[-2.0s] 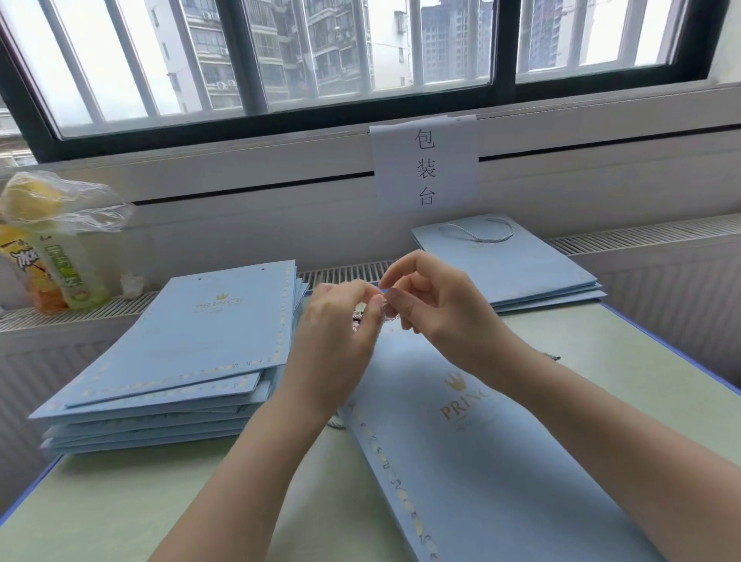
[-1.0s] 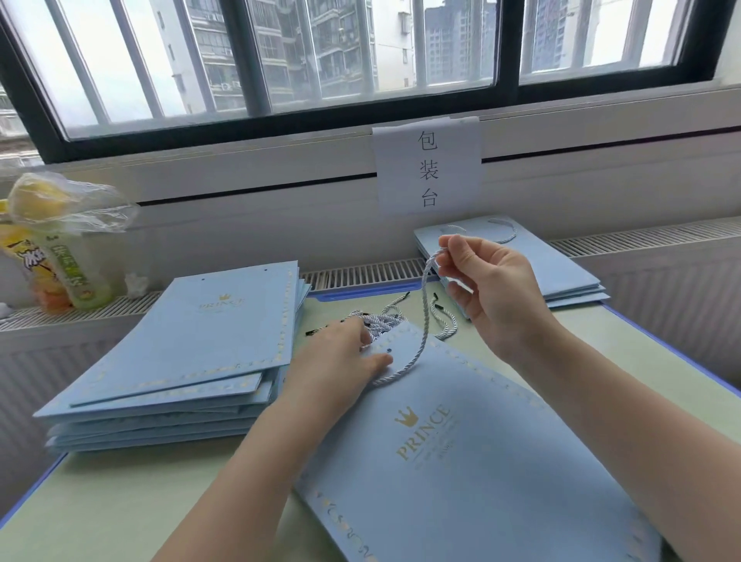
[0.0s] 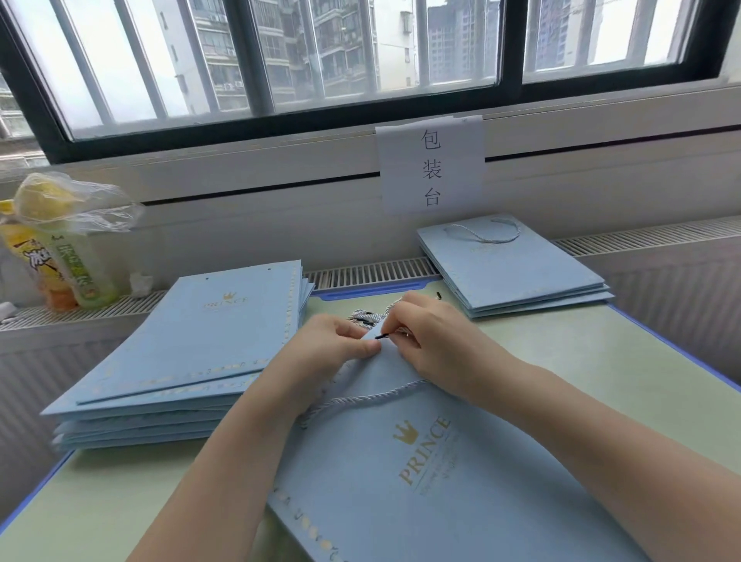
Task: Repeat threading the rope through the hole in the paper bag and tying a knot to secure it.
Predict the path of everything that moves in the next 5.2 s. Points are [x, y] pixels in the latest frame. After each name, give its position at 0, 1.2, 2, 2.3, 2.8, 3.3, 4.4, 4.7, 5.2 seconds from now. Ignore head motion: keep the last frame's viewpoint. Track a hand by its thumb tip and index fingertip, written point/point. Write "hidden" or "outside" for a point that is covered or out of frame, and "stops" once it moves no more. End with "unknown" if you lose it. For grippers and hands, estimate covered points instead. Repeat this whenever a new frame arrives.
light blue PRINCE paper bag: [469, 487] [466, 482] [459, 474] [462, 474] [470, 475] [468, 474] [472, 384] [445, 354] [426, 359]
twisted blue-white rope handle: [391, 394] [387, 384] [377, 387] [382, 387] [388, 385] [413, 374] [469, 286] [446, 271] [435, 284]
left hand: [382, 345]/[388, 348] [372, 334]/[383, 328] [363, 333]/[369, 320] [369, 333]/[373, 320] [381, 335]/[382, 318] [383, 338]/[374, 337] [334, 275]/[328, 290] [304, 261]/[301, 275] [284, 267]/[291, 275]
right hand: [392, 330]/[385, 331] [372, 328]/[372, 327] [373, 344]/[368, 338] [381, 340]/[375, 337] [381, 333]/[377, 330] [399, 308]/[387, 316] [500, 232]/[476, 225] [466, 253]/[442, 250] [344, 373]/[352, 282]

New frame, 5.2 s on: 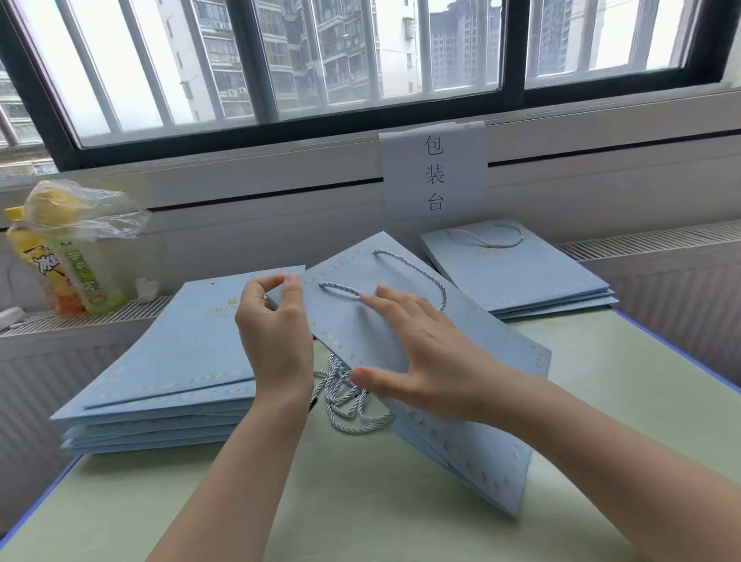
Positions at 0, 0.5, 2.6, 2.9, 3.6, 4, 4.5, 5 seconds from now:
light blue PRINCE paper bag: [431, 365] [380, 265] hidden [400, 314] [471, 425] [470, 451] stops
twisted blue-white rope handle: [440, 290] [368, 256] hidden hidden hidden hidden hidden hidden
twisted blue-white rope handle: hidden hidden hidden hidden [457, 236] [513, 341] [505, 344] [503, 353]
left hand: [289, 274]/[297, 281] [279, 258]/[317, 257] unknown
right hand: [350, 379]/[357, 288] [434, 323]/[383, 273] unknown

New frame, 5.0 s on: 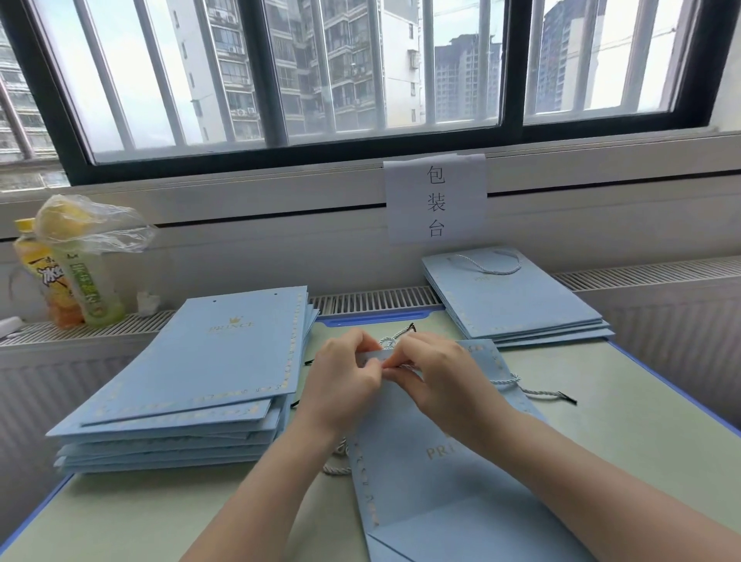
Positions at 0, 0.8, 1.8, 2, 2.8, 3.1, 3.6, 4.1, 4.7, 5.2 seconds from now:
light blue PRINCE paper bag: [465, 487] [460, 491] [455, 503] [456, 500] [460, 494] [459, 494] [455, 498] stops
twisted blue-white rope handle: [500, 384] [501, 388] [511, 406] [502, 392] [387, 363] [393, 361] [414, 340] [438, 313] [433, 325] [435, 387]
left hand: [378, 353]/[381, 351] [370, 343]/[375, 356] [368, 324]/[361, 367] [363, 324]/[353, 372] [366, 338]/[353, 367] [369, 339]/[361, 357] [402, 349]/[405, 370] [379, 351]/[383, 364] [367, 374]/[395, 391] [368, 350]/[385, 346]
right hand: [382, 371]/[393, 372] [371, 374]/[390, 363] [362, 387]/[363, 356] [364, 380]/[368, 360] [391, 342]/[391, 345] [406, 321]/[405, 324] [419, 316]/[419, 317] [459, 288]/[455, 288] [474, 278]/[461, 277] [455, 299]/[436, 296]

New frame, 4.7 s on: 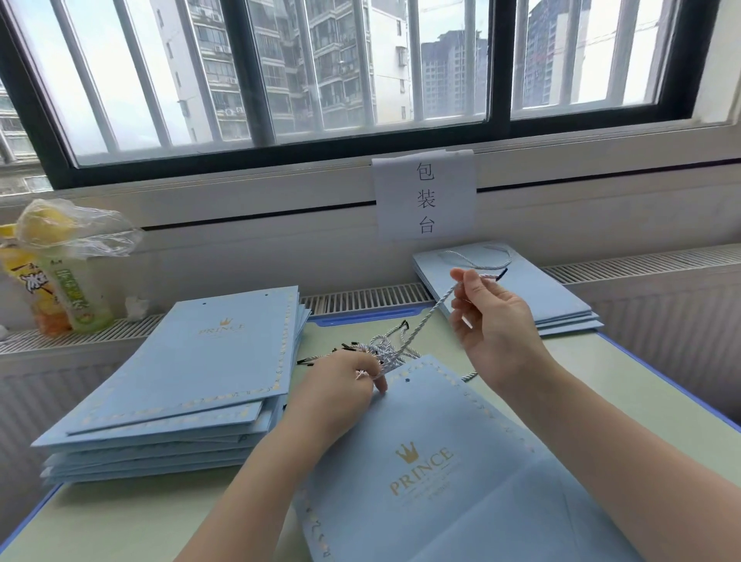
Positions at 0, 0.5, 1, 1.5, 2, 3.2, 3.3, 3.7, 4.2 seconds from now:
light blue PRINCE paper bag: [449, 498] [449, 499] [449, 502] [448, 512] [446, 514] stops
twisted blue-white rope handle: [424, 321] [428, 383] [423, 388] [413, 400] [402, 406] [399, 404] [397, 406] stops
left hand: [360, 372]/[387, 389] [359, 348]/[377, 344] [385, 358]/[385, 360] [391, 370]/[370, 376] [389, 371]/[379, 387] [386, 373]/[381, 385] [387, 378]/[379, 395] [384, 381]/[374, 395] [383, 380]/[380, 396]
right hand: [463, 273]/[450, 272] [446, 295]/[426, 292] [409, 316]/[401, 312] [401, 335]/[391, 334] [389, 351]/[385, 353] [386, 351]/[390, 353] [384, 353]/[387, 355] [380, 360]/[382, 364] [372, 360]/[374, 361]

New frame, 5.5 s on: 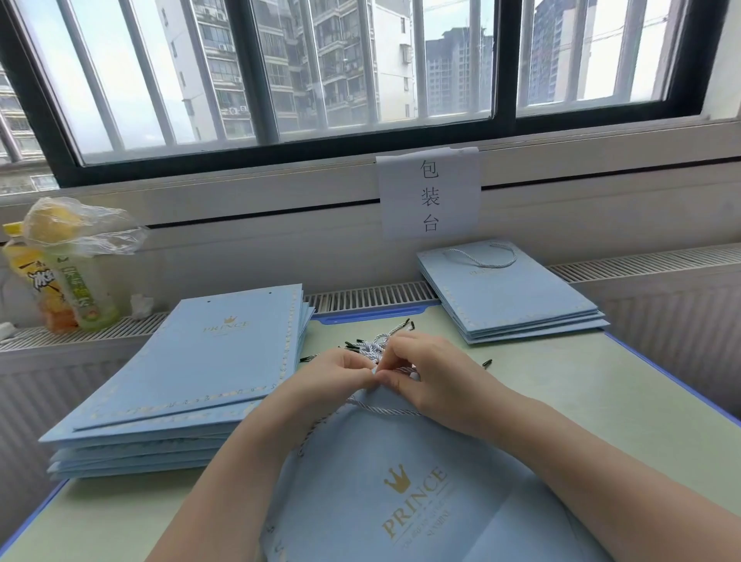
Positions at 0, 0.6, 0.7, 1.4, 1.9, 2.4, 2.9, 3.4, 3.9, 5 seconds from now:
light blue PRINCE paper bag: [446, 515] [447, 512] [447, 512] [448, 516] [449, 520] [451, 520] [451, 513] [455, 458] [455, 439] [458, 350]
twisted blue-white rope handle: [397, 411] [402, 407] [402, 407] [404, 411] [406, 412] [413, 414] [414, 410] [463, 367] [460, 387] [406, 308]
left hand: [379, 377]/[379, 392] [385, 382]/[395, 383] [386, 381]/[394, 384] [385, 385]/[390, 387] [386, 390]/[393, 396] [383, 397]/[396, 388] [385, 386]/[390, 373] [433, 373]/[416, 369] [473, 397]/[439, 418] [359, 334]/[377, 334]
right hand: [374, 373]/[379, 374] [377, 365]/[383, 329] [376, 366]/[384, 332] [376, 366]/[380, 341] [383, 339]/[378, 343] [389, 335]/[384, 340] [398, 340]/[389, 340] [462, 295]/[449, 292] [495, 285]/[480, 277] unknown

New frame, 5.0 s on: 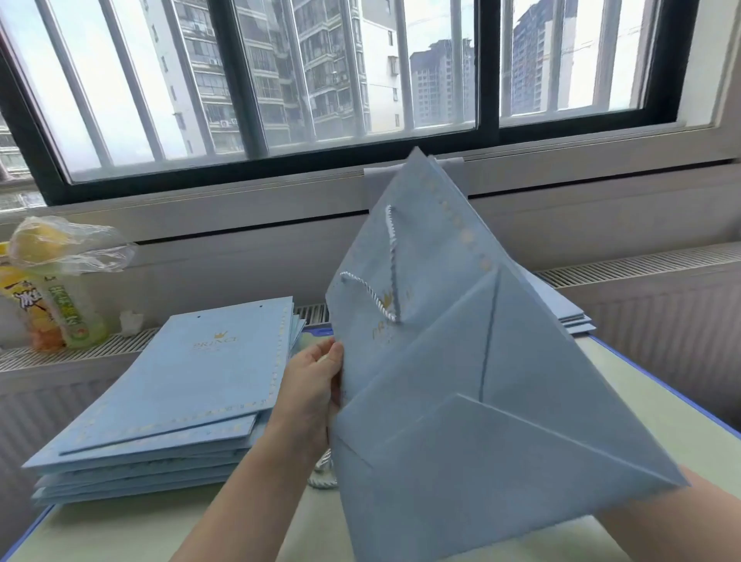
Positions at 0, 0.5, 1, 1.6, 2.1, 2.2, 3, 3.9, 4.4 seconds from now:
light blue PRINCE paper bag: [446, 359] [251, 368] [427, 458] [448, 490] [444, 519] [446, 519] [461, 494] [360, 350] [325, 319]
twisted blue-white rope handle: hidden [441, 295] [419, 347] [438, 389] [438, 445] [439, 447] [458, 418] [364, 299] [314, 289]
twisted blue-white rope handle: [394, 319] [430, 395] hidden hidden hidden hidden hidden hidden hidden

